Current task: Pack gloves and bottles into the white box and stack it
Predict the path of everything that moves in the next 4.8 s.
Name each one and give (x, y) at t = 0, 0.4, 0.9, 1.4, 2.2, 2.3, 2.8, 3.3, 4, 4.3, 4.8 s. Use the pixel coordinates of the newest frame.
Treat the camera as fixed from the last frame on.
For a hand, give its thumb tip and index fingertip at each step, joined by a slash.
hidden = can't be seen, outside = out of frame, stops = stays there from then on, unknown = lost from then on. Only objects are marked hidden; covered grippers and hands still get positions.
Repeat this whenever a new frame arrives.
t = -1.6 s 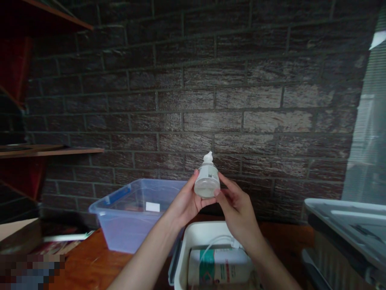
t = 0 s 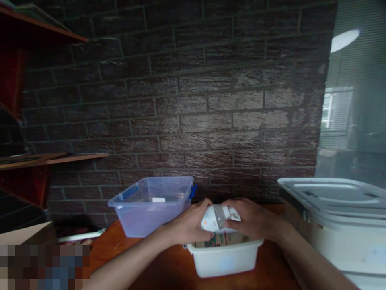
clear pump bottle: (218, 217) (219, 227) (221, 235) (220, 240) (218, 239) (218, 239) (222, 239) stops
left hand: (213, 238)/(215, 216) (216, 246)/(217, 228) (212, 250)/(217, 243) (208, 251)/(211, 244) (208, 248)/(210, 239) (209, 249)/(211, 240) (212, 251)/(229, 234) (214, 249)/(223, 231) (210, 252)/(218, 236) (211, 252)/(218, 236) (207, 219)/(208, 202)
right hand: (229, 221)/(223, 207) (233, 237)/(230, 229) (237, 244)/(236, 240) (239, 246)/(236, 245) (236, 249)/(231, 245) (236, 249)/(230, 247) (240, 250)/(234, 246) (243, 250)/(233, 237) (238, 246)/(231, 239) (238, 246)/(231, 240) (245, 219)/(243, 204)

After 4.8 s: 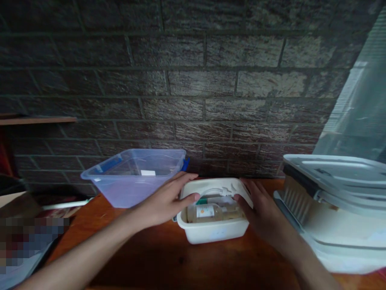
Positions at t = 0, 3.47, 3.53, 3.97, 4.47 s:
white lid with grey handle: (340, 173) (340, 173) (341, 174) (342, 169) (289, 122)
left hand: (198, 195)/(200, 177) (319, 177)/(338, 171) (318, 177)/(338, 175) (320, 160)/(331, 162) (216, 93)/(217, 88)
right hand: (240, 194)/(239, 179) outside outside outside outside

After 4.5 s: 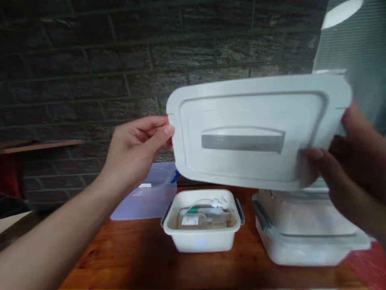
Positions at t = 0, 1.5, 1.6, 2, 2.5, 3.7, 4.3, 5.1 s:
white plastic storage box: (203, 228) (203, 228) (203, 228) (202, 240) stops
white lid with grey handle: (253, 135) (202, 210) stops
left hand: (174, 130)/(178, 124) (179, 204)/(180, 206) (180, 204)/(181, 202) (174, 212)/(173, 200) (173, 215)/(171, 203) (171, 217)/(169, 205) (173, 214)/(173, 201) (171, 211)/(175, 198)
right hand: (292, 159)/(317, 112) (231, 204)/(232, 208) (231, 201)/(232, 205) (232, 207)/(240, 197) (232, 213)/(240, 202) (232, 214)/(238, 201) (231, 212)/(237, 198) (233, 211)/(236, 197)

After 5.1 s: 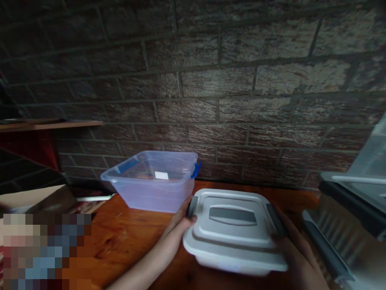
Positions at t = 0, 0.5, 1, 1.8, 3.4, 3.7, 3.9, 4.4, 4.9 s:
white plastic storage box: (233, 261) (230, 257) (230, 260) (233, 251) outside outside outside outside outside
white lid with grey handle: (233, 221) (229, 219) (229, 219) (230, 208) outside outside outside outside outside
left hand: (193, 215)/(196, 196) (192, 197)/(200, 191) (196, 196)/(201, 190) (198, 211)/(201, 196) unknown
right hand: (276, 229)/(276, 207) (276, 215)/(270, 198) (273, 214)/(269, 198) (269, 225)/(269, 202) unknown

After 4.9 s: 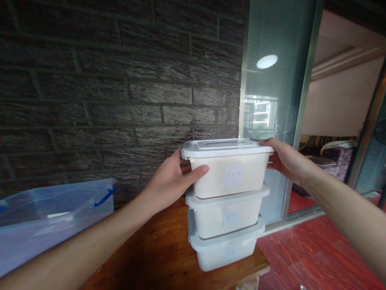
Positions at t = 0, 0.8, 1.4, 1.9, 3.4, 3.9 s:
white plastic storage box: (229, 173) (232, 172) (236, 172) (239, 171) (202, 160) (194, 154)
white lid with grey handle: (227, 147) (232, 147) (235, 145) (239, 144) (202, 142) (194, 139)
cream box with grey lid: (228, 214) (228, 214) (228, 214) (232, 215) (205, 188) (201, 181)
pale white box with grey-green lid: (227, 248) (227, 248) (229, 248) (232, 248) (207, 213) (203, 204)
left hand: (209, 166)/(203, 151) (196, 180)/(184, 154) (206, 261)/(195, 223) (211, 270)/(207, 236) (196, 221)/(195, 207) (196, 211)/(194, 208)
right hand: (259, 144)/(259, 150) (274, 136)/(264, 145) (262, 247)/(251, 215) (254, 251)/(247, 229) (228, 217)/(223, 203) (226, 209)/(220, 194)

